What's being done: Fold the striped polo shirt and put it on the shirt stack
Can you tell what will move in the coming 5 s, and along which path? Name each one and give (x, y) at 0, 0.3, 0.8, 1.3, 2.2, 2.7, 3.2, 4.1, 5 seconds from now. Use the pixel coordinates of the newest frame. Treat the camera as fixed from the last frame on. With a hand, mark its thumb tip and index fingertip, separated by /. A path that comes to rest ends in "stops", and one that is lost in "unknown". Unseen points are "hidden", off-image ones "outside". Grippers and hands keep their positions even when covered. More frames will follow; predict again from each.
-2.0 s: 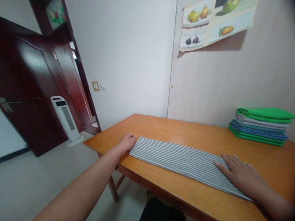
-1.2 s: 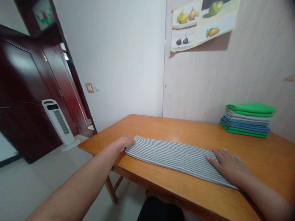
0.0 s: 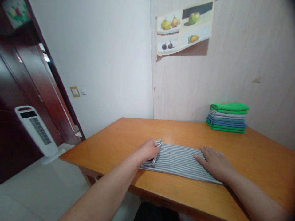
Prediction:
grey and white striped polo shirt: (177, 160) (178, 161) (179, 160) (180, 161) (186, 161) (186, 161) (181, 159) (171, 158) (169, 159)
left hand: (158, 151)/(157, 150) (160, 142)/(158, 146) (164, 155)/(162, 145) (167, 159)/(163, 145) unknown
right hand: (196, 156)/(200, 149) (196, 156)/(200, 149) (196, 156)/(200, 149) (196, 156)/(201, 149) (221, 164)/(233, 169) (220, 157)/(226, 162) (200, 147)/(199, 143) (183, 139)/(187, 147) (177, 154)/(175, 149)

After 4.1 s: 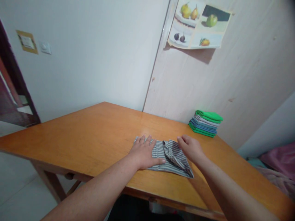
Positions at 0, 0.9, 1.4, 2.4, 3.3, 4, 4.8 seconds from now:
right hand: (177, 138)/(179, 146) (170, 152)/(167, 146) (169, 152)/(167, 146) (172, 152)/(169, 145) (166, 154)/(165, 145) (170, 155)/(173, 146) (180, 159)/(185, 162)

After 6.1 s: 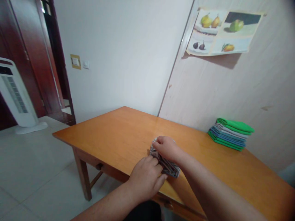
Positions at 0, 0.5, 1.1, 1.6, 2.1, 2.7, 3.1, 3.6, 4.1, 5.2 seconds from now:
grey and white striped polo shirt: (166, 164) (174, 155) (180, 160) (179, 159) (180, 158) (178, 157) (177, 157) (176, 157) (181, 159) (177, 160)
left hand: (166, 176)/(164, 172) (197, 207)/(191, 187) (168, 165)/(177, 160) (172, 154)/(176, 153) (178, 168)/(186, 158) (183, 166)/(186, 155) (186, 176)/(190, 163) (191, 180)/(190, 168) (178, 149)/(180, 150) (171, 141)/(173, 140)
right hand: (154, 143)/(156, 149) (188, 146)/(189, 154) (198, 173)/(197, 181) (188, 181)/(181, 177) (188, 181)/(181, 177) (193, 163)/(193, 168) (189, 159)/(193, 165) (190, 156)/(192, 160) (198, 152)/(199, 160) (203, 159)/(194, 156)

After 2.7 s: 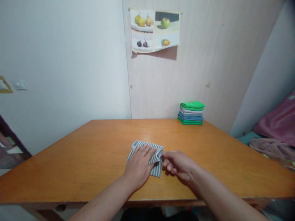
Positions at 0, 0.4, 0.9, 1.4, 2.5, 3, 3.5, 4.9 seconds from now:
left hand: (154, 162)/(156, 150) (157, 171)/(159, 156) (160, 173)/(160, 161) (142, 149)/(146, 149) (137, 144)/(141, 141) (148, 155)/(148, 144) (150, 160)/(147, 144) (156, 163)/(153, 145)
right hand: (162, 155)/(163, 160) (161, 152)/(164, 156) (161, 149)/(163, 152) (165, 143)/(168, 149) (165, 149)/(160, 149) (150, 168)/(152, 149) (150, 170)/(152, 150) (163, 150)/(160, 151)

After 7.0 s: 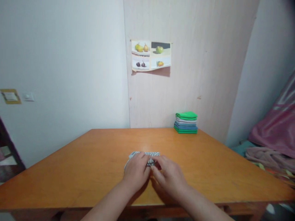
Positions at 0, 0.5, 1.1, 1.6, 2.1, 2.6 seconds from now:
grey and white striped polo shirt: (148, 158) (157, 148) (164, 149) (169, 159) (171, 156) (175, 156)
left hand: (148, 166)/(151, 164) (150, 135)/(153, 135) (153, 145)/(155, 143) (153, 146)/(162, 151) (159, 150)/(160, 148) (160, 146)/(162, 146)
right hand: (154, 168)/(151, 163) (147, 190)/(141, 194) (171, 161)/(165, 151) (184, 157)/(180, 152) (180, 160)/(177, 151) (182, 157)/(178, 152)

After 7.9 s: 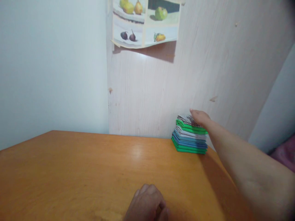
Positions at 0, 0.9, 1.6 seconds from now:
left hand: (162, 212)/(163, 211) (161, 196)/(160, 208) outside

